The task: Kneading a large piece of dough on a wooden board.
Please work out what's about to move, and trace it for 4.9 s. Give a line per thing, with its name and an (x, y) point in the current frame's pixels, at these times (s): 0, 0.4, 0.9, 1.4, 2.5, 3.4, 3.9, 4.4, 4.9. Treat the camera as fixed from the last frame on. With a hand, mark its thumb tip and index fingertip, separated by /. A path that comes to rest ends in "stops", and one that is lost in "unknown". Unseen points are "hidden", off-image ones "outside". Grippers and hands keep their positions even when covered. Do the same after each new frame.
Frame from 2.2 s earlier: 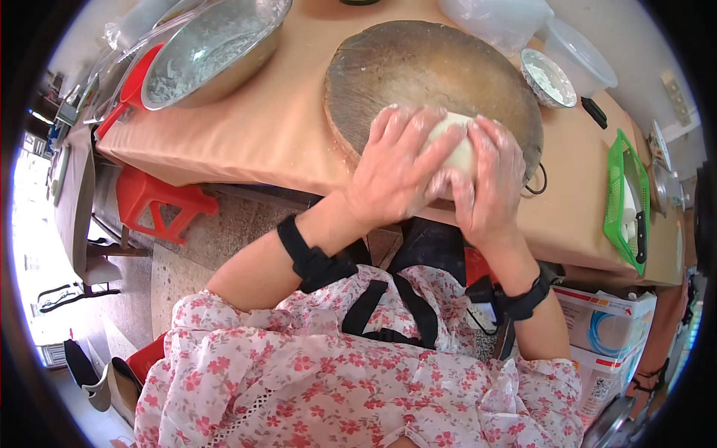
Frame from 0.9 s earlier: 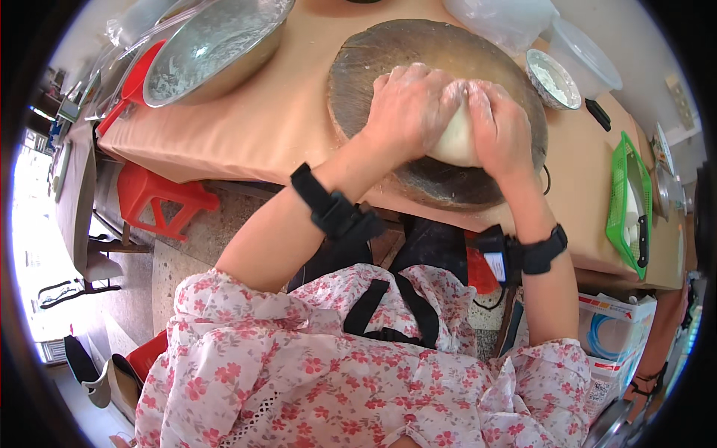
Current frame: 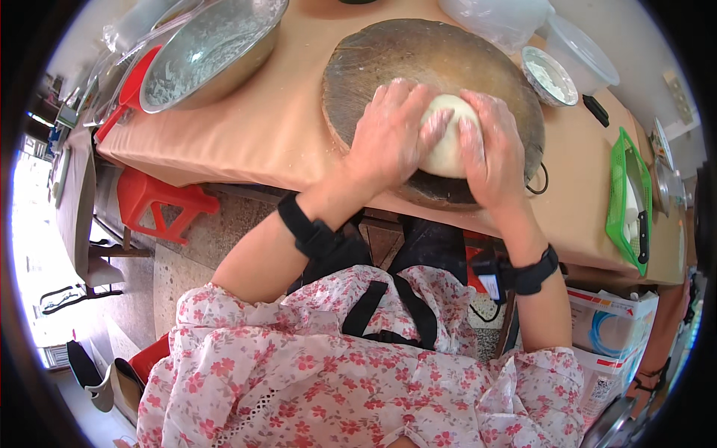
large white lump of dough: (448, 137) (451, 141) (454, 119) (457, 129) (448, 141) (454, 129) (446, 162) (451, 128) (447, 185)
left hand: (448, 122)/(435, 93) (449, 125)/(417, 92) (456, 112)/(447, 74) (465, 109)/(459, 85) (454, 150)/(457, 109) (456, 121)/(457, 89) (445, 173)/(455, 129) (449, 84)/(434, 88) (440, 222)/(437, 163)
right hand: (460, 127)/(467, 93) (481, 115)/(479, 104) (487, 114)/(489, 93) (477, 98)/(471, 90) (459, 146)/(473, 108) (469, 114)/(471, 91) (458, 178)/(468, 137) (469, 90)/(464, 85) (450, 220)/(470, 178)

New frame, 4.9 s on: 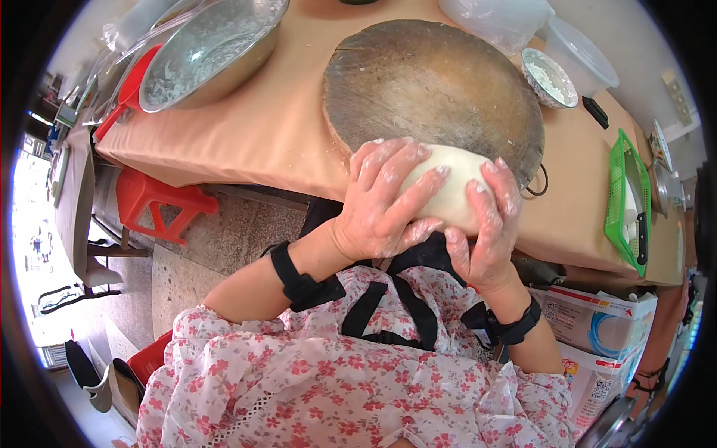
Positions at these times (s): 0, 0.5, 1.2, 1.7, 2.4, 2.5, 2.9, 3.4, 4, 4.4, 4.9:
large white lump of dough: (446, 186) (451, 128) (469, 123) (466, 127) (464, 125) (464, 122) (450, 152) (449, 141) (452, 163) (448, 150) (454, 139)
left hand: (439, 223)/(436, 163) (443, 95)/(430, 83) (456, 139)/(438, 68) (474, 103)/(466, 87) (467, 99)/(456, 86) (469, 90)/(456, 78) (454, 173)/(462, 133) (458, 119)/(457, 92) (449, 189)/(455, 137) (454, 148)/(450, 105) (451, 124)/(438, 101)
right hand: (450, 220)/(469, 178) (469, 100)/(471, 84) (495, 129)/(520, 89) (484, 86)/(474, 81) (476, 87)/(470, 77) (479, 76)/(470, 71) (472, 162)/(472, 130) (473, 118)/(472, 91) (462, 184)/(481, 140) (462, 151)/(473, 110) (466, 125)/(476, 106)

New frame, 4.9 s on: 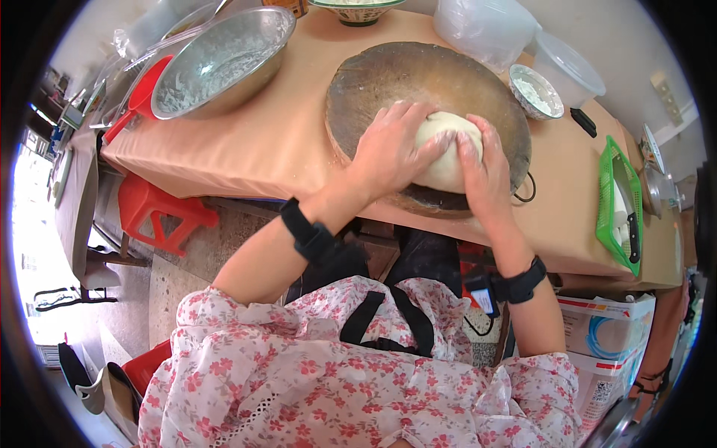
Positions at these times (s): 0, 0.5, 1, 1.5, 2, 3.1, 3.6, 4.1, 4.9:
large white lump of dough: (446, 151) (442, 136) (441, 150) (436, 142) (436, 148) (439, 163) (435, 145) (430, 149) (441, 129)
left hand: (443, 137)/(432, 116) (440, 123)/(444, 93) (438, 135)/(445, 106) (436, 124)/(436, 101) (434, 140)/(435, 108) (429, 166)/(437, 132) (432, 122)/(431, 101) (428, 146)/(425, 110) (435, 107)/(427, 91)
right hand: (457, 138)/(467, 120) (448, 138)/(459, 105) (450, 133)/(454, 112) (441, 125)/(447, 100) (441, 140)/(448, 111) (447, 176)/(458, 146) (446, 114)/(443, 99) (439, 139)/(444, 110) (456, 99)/(449, 96)

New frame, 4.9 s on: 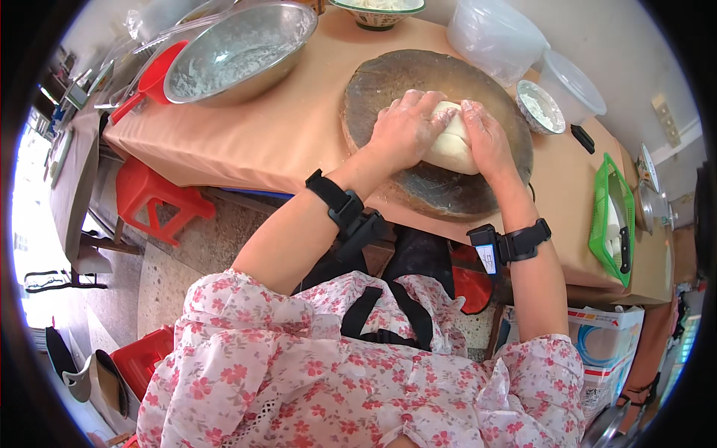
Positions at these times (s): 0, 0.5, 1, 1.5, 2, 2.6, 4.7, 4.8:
large white lump of dough: (448, 137) (452, 149) (454, 150) (438, 173) (450, 146) (439, 175) (445, 162) (452, 147)
left hand: (444, 116)/(437, 99) (444, 105)/(433, 100) (456, 122)/(451, 110) (442, 197)/(449, 158) (457, 113)/(447, 115) (439, 204)/(445, 160) (424, 191)/(423, 125) (423, 176)/(439, 112)
right hand: (465, 110)/(457, 105) (499, 125)/(482, 118) (482, 122)/(480, 122) (449, 203)/(461, 167) (470, 118)/(464, 112) (448, 208)/(462, 170) (456, 179)/(480, 140) (461, 177)/(496, 125)

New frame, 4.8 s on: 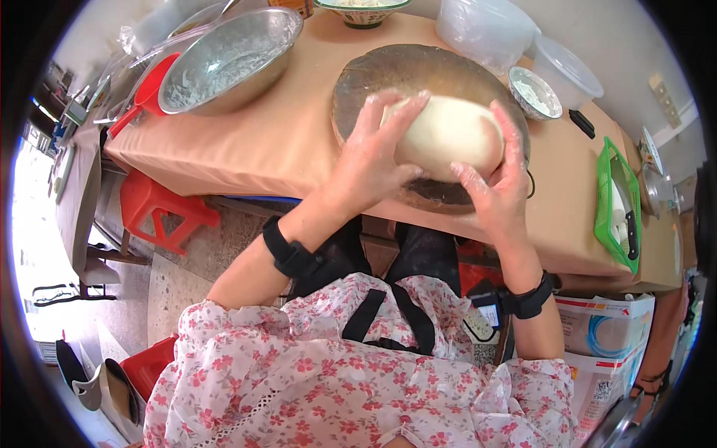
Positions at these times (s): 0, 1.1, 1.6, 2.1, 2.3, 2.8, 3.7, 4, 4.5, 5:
large white lump of dough: (444, 137) (430, 163) (443, 123) (433, 166) (434, 148) (438, 139) (444, 128) (436, 153) (430, 156) (439, 139)
left hand: (417, 169)/(427, 102) (437, 187)/(441, 137) (444, 82)/(434, 91) (431, 197)/(432, 155) (435, 135)/(429, 120) (439, 122)/(434, 106) (442, 88)/(436, 90) (440, 147)/(438, 118) (437, 182)/(438, 138) (434, 116)/(414, 105)
right hand: (455, 167)/(488, 112) (436, 189)/(444, 150) (453, 85)/(447, 89) (437, 200)/(444, 162) (442, 146)/(445, 114) (448, 127)/(448, 105) (457, 88)/(451, 89) (453, 148)/(453, 121) (441, 181)/(449, 141) (459, 126)/(465, 117)

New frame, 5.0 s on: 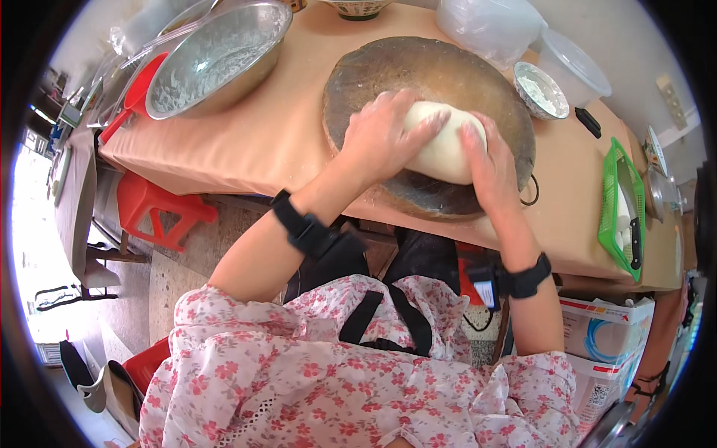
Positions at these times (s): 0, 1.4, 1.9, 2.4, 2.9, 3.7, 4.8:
large white lump of dough: (439, 141) (475, 108) (453, 155) (451, 165) (461, 131) (433, 181) (445, 142)
left hand: (434, 117)/(413, 104) (483, 92)/(468, 73) (420, 199)/(440, 160) (458, 185)/(476, 148) (466, 108)/(467, 94) (428, 236)/(439, 190) (456, 154)/(451, 109)
right hand: (461, 129)/(468, 117) (499, 94)/(496, 84) (451, 229)/(462, 193) (447, 219)/(468, 175) (479, 129)/(484, 92) (430, 239)/(452, 191) (459, 142)/(467, 110)

